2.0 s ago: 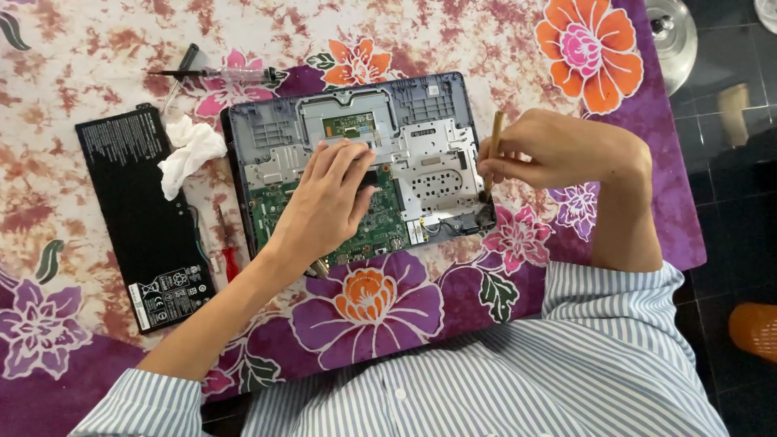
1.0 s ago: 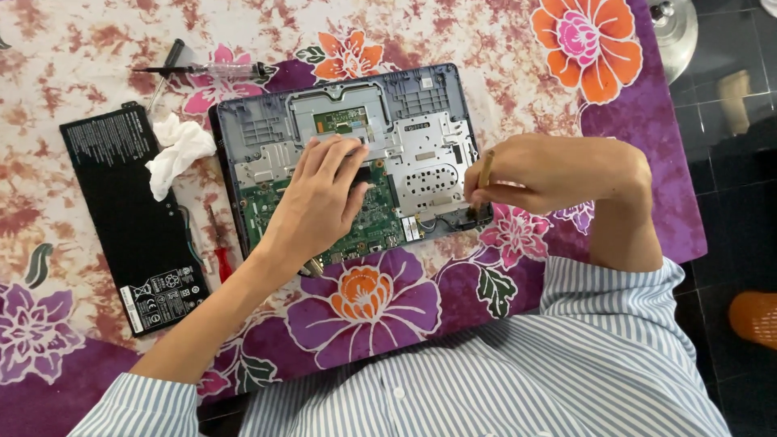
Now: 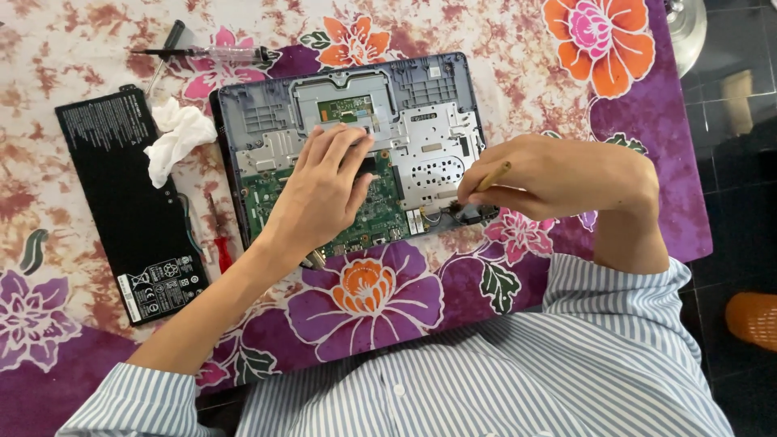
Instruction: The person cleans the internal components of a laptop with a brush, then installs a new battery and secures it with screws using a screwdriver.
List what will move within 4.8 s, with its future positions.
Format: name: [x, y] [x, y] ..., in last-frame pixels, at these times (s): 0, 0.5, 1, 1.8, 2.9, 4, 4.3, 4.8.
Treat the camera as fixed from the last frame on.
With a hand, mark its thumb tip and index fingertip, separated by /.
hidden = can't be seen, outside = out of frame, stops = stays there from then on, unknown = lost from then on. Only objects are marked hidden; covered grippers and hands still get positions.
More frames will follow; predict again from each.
wooden-handled brush: [482, 187] [472, 181] [474, 212] [444, 140] [428, 140] [360, 186] [366, 183] [341, 196]
left hand: [372, 175]/[371, 139] [371, 174]/[371, 138] [371, 173]/[371, 138] [382, 214]/[376, 177] [372, 249]/[391, 216] [383, 259]/[399, 234] [373, 276]/[388, 260] [297, 262]/[296, 245]
right hand: [476, 203]/[461, 206] [464, 197]/[455, 208] [473, 226]/[463, 234] [416, 156]/[415, 166] [403, 149]/[396, 159] [342, 195]/[332, 207] [348, 187]/[336, 187] [338, 219]/[317, 231]

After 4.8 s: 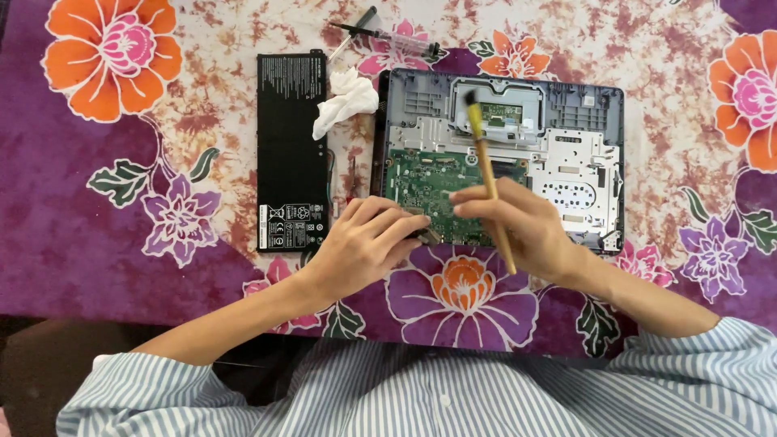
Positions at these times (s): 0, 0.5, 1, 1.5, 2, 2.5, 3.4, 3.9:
wooden-handled brush: [490, 185] [449, 204] [438, 199] [440, 191] [439, 189] [539, 182] [598, 177] [525, 171]
left hand: [420, 236]/[426, 220] [416, 227]/[418, 221] [404, 223]/[402, 216] [405, 219]/[404, 209] [408, 215]/[405, 212] [424, 242]/[422, 214] [471, 171]/[478, 171] [491, 167]/[489, 161]
right hand: [479, 205]/[457, 211] [440, 230]/[439, 238] [429, 220]/[430, 231] [432, 216]/[426, 219] [428, 212]/[417, 210] [517, 178]/[506, 180] [575, 167]/[556, 201] [518, 171]/[506, 164]

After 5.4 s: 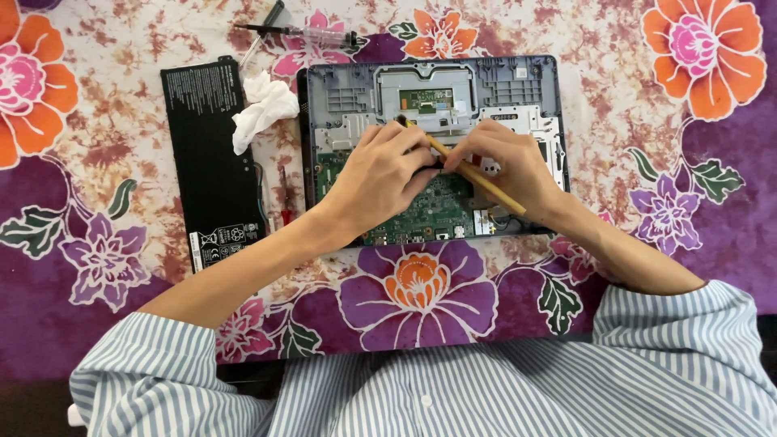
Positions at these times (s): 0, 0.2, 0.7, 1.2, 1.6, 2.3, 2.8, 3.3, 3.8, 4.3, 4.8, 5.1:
wooden-handled brush: [461, 166] [460, 165] [457, 174] [461, 166] [457, 170] [490, 177] [449, 171] [309, 178] [262, 147] [272, 123] [284, 120] [400, 116]
flat black laptop battery: [214, 166] [214, 166] [214, 166] [214, 166] [214, 166] [214, 166] [217, 172] [219, 172] [221, 174] [220, 167] [203, 166] [206, 151]
left hand: [433, 167]/[427, 165] [433, 169]/[427, 162] [431, 167]/[426, 171] [433, 167]/[429, 169] [431, 166]/[427, 170] [264, 156]/[258, 124] [248, 164]/[214, 122] [260, 168]/[191, 109] [265, 181]/[181, 106] [267, 165]/[142, 95] [183, 149]/[168, 128] [142, 132]/[158, 94]
right hand: [456, 166]/[450, 167] [454, 166]/[444, 163] [454, 177]/[444, 173] [453, 170]/[445, 160] [453, 173]/[444, 169] [467, 176]/[454, 177] [431, 170]/[422, 188] [300, 184]/[291, 183] [252, 150]/[244, 161] [259, 129]/[260, 143] [275, 126]/[275, 138] [388, 85]/[382, 109]

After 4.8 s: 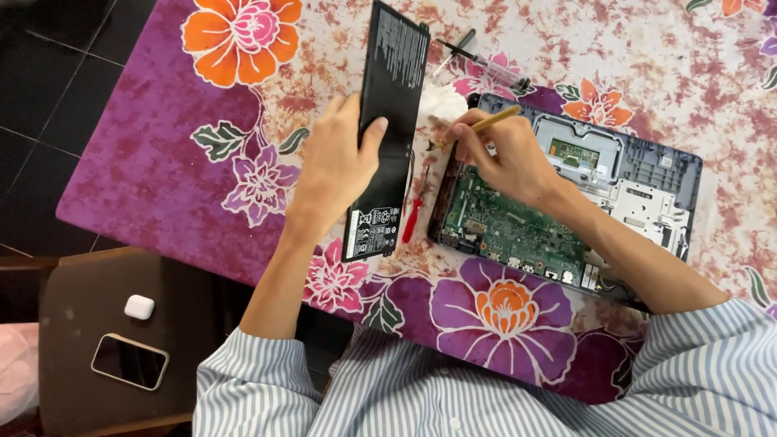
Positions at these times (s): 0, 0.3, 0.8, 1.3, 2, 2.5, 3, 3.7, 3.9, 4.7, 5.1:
wooden-handled brush: [475, 127] [617, 155] [583, 202] [620, 139] [561, 216] [515, 243] [530, 164] [419, 175] [411, 199] stops
flat black laptop battery: [386, 140] [407, 129] [495, 158] [489, 184] [476, 175] [446, 163] [398, 149] [372, 145] [400, 151] [627, 157] [611, 136]
left hand: [383, 121]/[372, 101] [383, 98]/[388, 75] [478, 123]/[481, 104] [469, 147]/[477, 129] [461, 137]/[468, 135] [461, 145]/[509, 174] [428, 142]/[427, 146] [394, 128]/[408, 124] [415, 138]/[428, 141] [536, 103]/[537, 104] [499, 106]/[515, 73]
right hand: [460, 130]/[450, 139] [606, 129]/[590, 145] [568, 205]/[549, 206] [596, 128]/[581, 127] [546, 230]/[526, 231] [492, 251]/[478, 248] [506, 165]/[495, 161] [407, 196]/[414, 200] [450, 199]/[443, 199] [728, 168]/[728, 133] [708, 148]/[726, 117]

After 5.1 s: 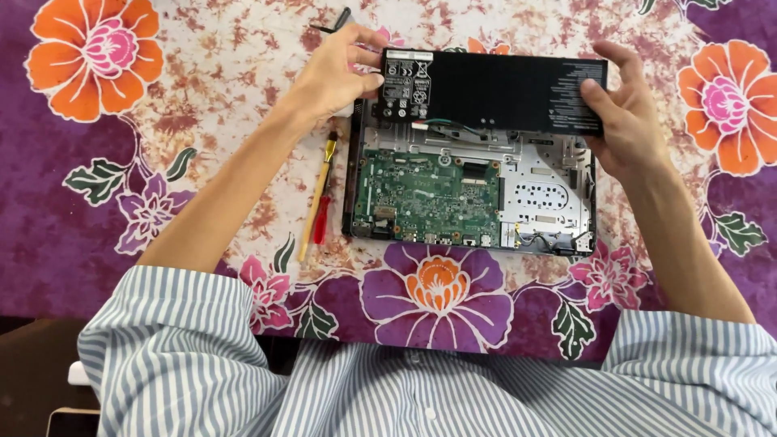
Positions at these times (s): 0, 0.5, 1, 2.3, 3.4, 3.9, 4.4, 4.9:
flat black laptop battery: [492, 92] [482, 106] [481, 115] [486, 123] stops
left hand: [378, 84]/[384, 46] [376, 103]/[382, 56] [377, 115]/[378, 71] [387, 126]/[384, 80] [384, 119]/[382, 77] [384, 118]/[381, 74] [383, 120]/[380, 79] [385, 122]/[380, 84]
right hand: [586, 84]/[597, 50] [572, 105]/[577, 76] [567, 110]/[572, 89] [576, 117]/[583, 92] [576, 112]/[581, 89] [576, 111]/[582, 91] [575, 113]/[581, 91] [581, 109]/[588, 84]

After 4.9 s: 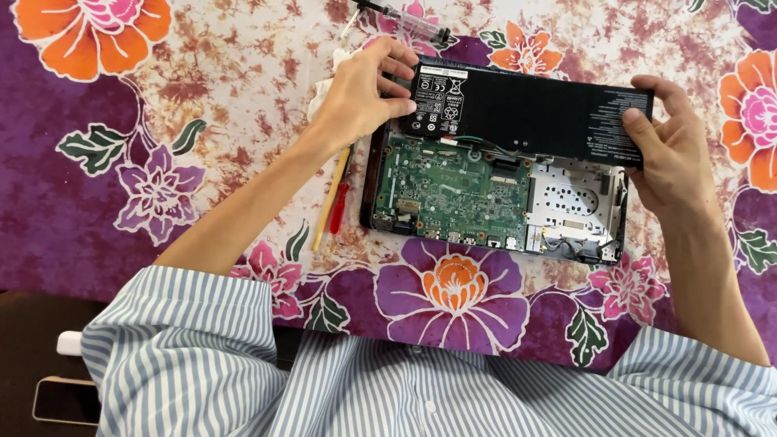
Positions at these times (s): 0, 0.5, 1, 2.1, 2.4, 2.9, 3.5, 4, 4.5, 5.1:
flat black laptop battery: [527, 114] [522, 115] [521, 114] [519, 116] [519, 115] [516, 114] [513, 115] [503, 118] stops
left hand: [415, 109]/[415, 66] [415, 109]/[416, 72] [416, 109]/[420, 76] [428, 121]/[425, 80] [429, 122]/[424, 80] [436, 131]/[426, 86] [553, 169]/[575, 125] [586, 172]/[619, 110] [587, 173]/[622, 112] [593, 169]/[624, 110]
right hand: [628, 113]/[636, 85] [620, 120]/[641, 82] [627, 141]/[635, 101] [623, 166]/[627, 151] [623, 167]/[624, 152] [619, 167]/[625, 151] [628, 159]/[639, 139] [624, 167]/[622, 154] [624, 165]/[627, 155] [623, 166]/[627, 158]

